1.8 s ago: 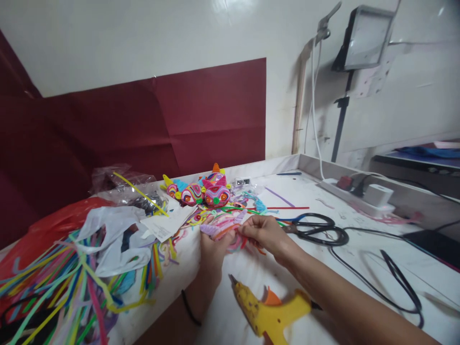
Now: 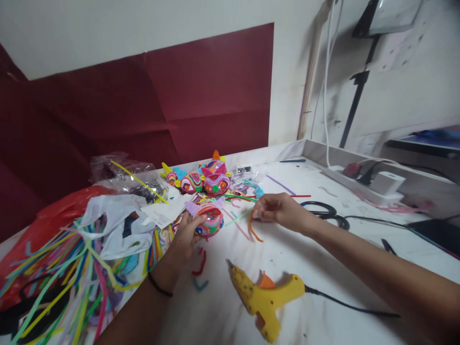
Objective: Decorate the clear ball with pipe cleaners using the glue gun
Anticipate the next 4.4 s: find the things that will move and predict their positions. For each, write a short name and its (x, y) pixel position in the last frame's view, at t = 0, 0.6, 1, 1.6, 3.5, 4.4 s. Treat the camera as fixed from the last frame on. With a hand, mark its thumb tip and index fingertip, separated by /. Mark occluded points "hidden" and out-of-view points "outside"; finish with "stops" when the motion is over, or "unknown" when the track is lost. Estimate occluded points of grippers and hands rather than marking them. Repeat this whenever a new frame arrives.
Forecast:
orange pipe cleaner: (250, 220) (251, 231) (247, 227) (247, 214) (240, 217) (240, 217)
right hand: (258, 215)/(258, 214) (254, 226)/(248, 229) (257, 226)/(251, 230) (262, 234)/(254, 239) (247, 225)/(222, 216) (245, 224)/(220, 214)

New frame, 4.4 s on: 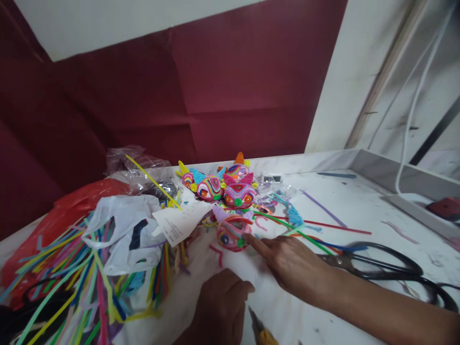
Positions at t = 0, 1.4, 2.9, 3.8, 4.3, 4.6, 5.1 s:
pink pipe-cleaner ball with lilac ears: (234, 233) (234, 231) (235, 236) (233, 245) (229, 241) stops
left hand: (242, 293)/(256, 296) (241, 233)/(219, 214) (233, 237)/(221, 217) (231, 237)/(219, 217) (228, 234)/(217, 217) stops
right hand: (277, 259)/(244, 238) (260, 245)/(261, 240) (259, 248)/(243, 232) (254, 241)/(243, 237) (253, 243)/(240, 239) (255, 241)/(243, 240) (252, 241)/(246, 247)

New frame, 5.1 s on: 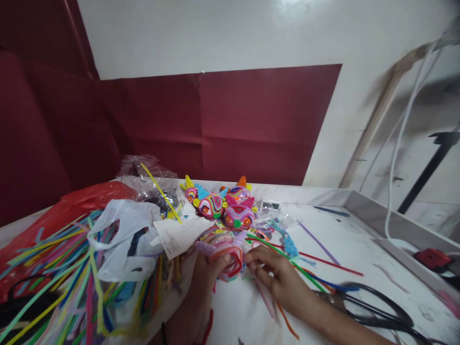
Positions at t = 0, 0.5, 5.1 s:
left hand: (226, 253)/(219, 235) (226, 254)/(220, 236) (238, 265)/(231, 244)
right hand: (250, 263)/(244, 269) (251, 267)/(246, 273) (256, 293)/(238, 277)

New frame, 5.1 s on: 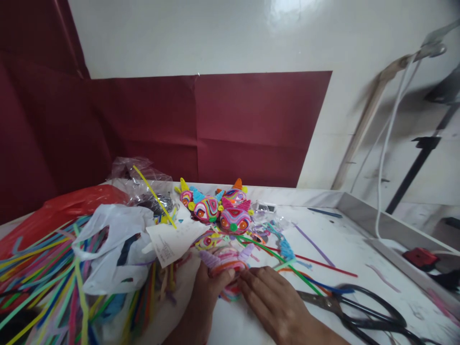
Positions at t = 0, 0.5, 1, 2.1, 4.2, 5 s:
right hand: (254, 302)/(236, 285) (245, 295)/(235, 284) (251, 222)/(243, 212) (247, 256)/(250, 261) (252, 286)/(248, 282) (250, 283)/(246, 277)

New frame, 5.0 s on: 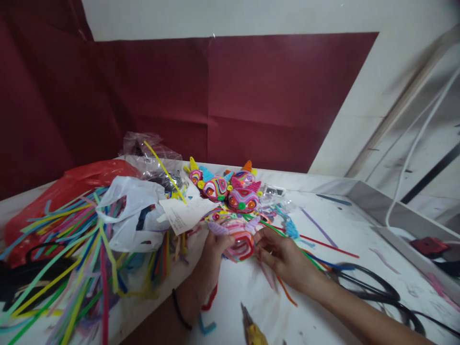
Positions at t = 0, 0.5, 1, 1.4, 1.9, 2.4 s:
right hand: (256, 252)/(253, 248) (262, 245)/(255, 241) (259, 249)/(250, 244) (262, 253)/(253, 247) (264, 251)/(250, 246) (244, 254)/(248, 231)

